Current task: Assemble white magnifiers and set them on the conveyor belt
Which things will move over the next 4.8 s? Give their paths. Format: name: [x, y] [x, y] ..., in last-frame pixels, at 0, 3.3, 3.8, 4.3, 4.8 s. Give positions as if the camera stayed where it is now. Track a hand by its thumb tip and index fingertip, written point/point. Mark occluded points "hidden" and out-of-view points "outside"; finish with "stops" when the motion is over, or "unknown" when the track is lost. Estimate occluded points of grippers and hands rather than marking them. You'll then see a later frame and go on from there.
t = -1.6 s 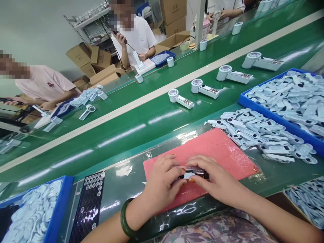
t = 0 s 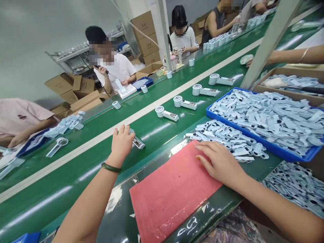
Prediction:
white magnifier body: [134, 140] [170, 117] stops
left hand: [131, 136]/[136, 136] [176, 173]/[181, 168] [173, 177]/[179, 170] [174, 174]/[179, 168] [248, 212]/[250, 193]

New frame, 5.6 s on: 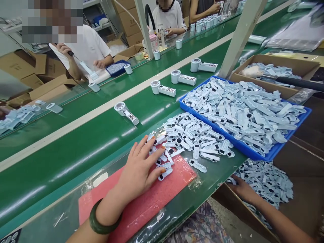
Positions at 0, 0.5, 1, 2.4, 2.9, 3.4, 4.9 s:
small white cover with black button: hidden hidden hidden hidden [141, 177] [146, 177] [138, 185]
handful of white covers: [233, 181] [247, 173] [292, 149] hidden hidden hidden hidden
left hand: [163, 168]/[165, 150] [143, 162]/[146, 150] [143, 167]/[149, 157] [143, 176]/[148, 164] [143, 184]/[148, 172] [148, 181]/[152, 171] [136, 177]/[144, 180]

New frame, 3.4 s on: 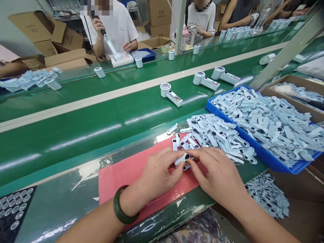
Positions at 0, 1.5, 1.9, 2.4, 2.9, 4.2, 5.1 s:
small white cover with black button: [182, 159] [181, 163] [180, 166] [182, 166] [184, 166] [181, 160] hidden
left hand: [184, 163]/[188, 155] [181, 155]/[186, 160] [186, 161]/[186, 167] [185, 161]/[188, 165] [186, 162]/[189, 163] [180, 155]/[184, 155] [183, 149]/[192, 135]
right hand: [191, 159]/[187, 154] [184, 170]/[184, 167] [181, 175]/[186, 175] [191, 168]/[190, 175] [194, 167]/[194, 175] [194, 165]/[186, 162] [302, 187]/[299, 180]

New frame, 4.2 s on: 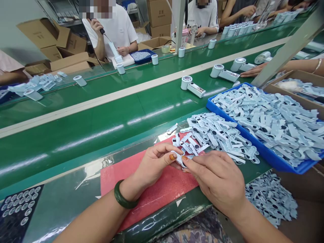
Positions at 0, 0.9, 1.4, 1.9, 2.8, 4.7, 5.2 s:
handful of white covers: hidden hidden hidden [232, 183] outside hidden hidden
left hand: [178, 155]/[182, 155] [181, 149]/[190, 135] [218, 208]/[224, 205] [216, 204]/[225, 207] [208, 209]/[215, 210] [210, 203]/[221, 205] [208, 199]/[220, 205]
right hand: [192, 165]/[184, 161] [306, 187]/[303, 180] unknown

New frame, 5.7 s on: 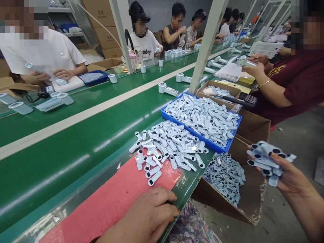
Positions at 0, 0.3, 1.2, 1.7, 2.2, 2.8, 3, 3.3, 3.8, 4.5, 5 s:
small white cover with black button: hidden hidden hidden hidden hidden hidden hidden hidden hidden outside [97, 237]
left hand: [170, 217]/[181, 218] [170, 218]/[180, 218] [165, 218]/[177, 216] [136, 142]/[137, 134] [156, 161]/[156, 146] [153, 164]/[157, 154] [141, 138]/[144, 131] [153, 129]/[154, 124] [123, 157]/[128, 150] outside unknown

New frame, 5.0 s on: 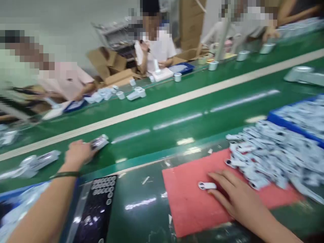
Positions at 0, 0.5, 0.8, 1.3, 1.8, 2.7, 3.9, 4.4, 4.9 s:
white magnifier body: [111, 146] [131, 147] [182, 170] [194, 179] [194, 180] [201, 184] [193, 134] [194, 111] [194, 111]
white magnifier body: [40, 162] [40, 162] [40, 162] [40, 162] [40, 162] [40, 162] [40, 162] [40, 162] [138, 140]
small white cover with black button: [207, 186] [211, 184] [228, 189] [212, 178] [207, 176] [205, 183] hidden hidden hidden
small white cover with black button: hidden hidden hidden hidden hidden hidden [240, 161] [238, 162] [221, 182]
right hand: [214, 189]/[210, 177] [218, 184]/[214, 183] [238, 192]/[232, 189] [221, 180]/[217, 180] [216, 178]/[212, 178] [210, 182]/[207, 181] [245, 164]/[240, 157] [247, 161]/[238, 159] [223, 183]/[220, 177]

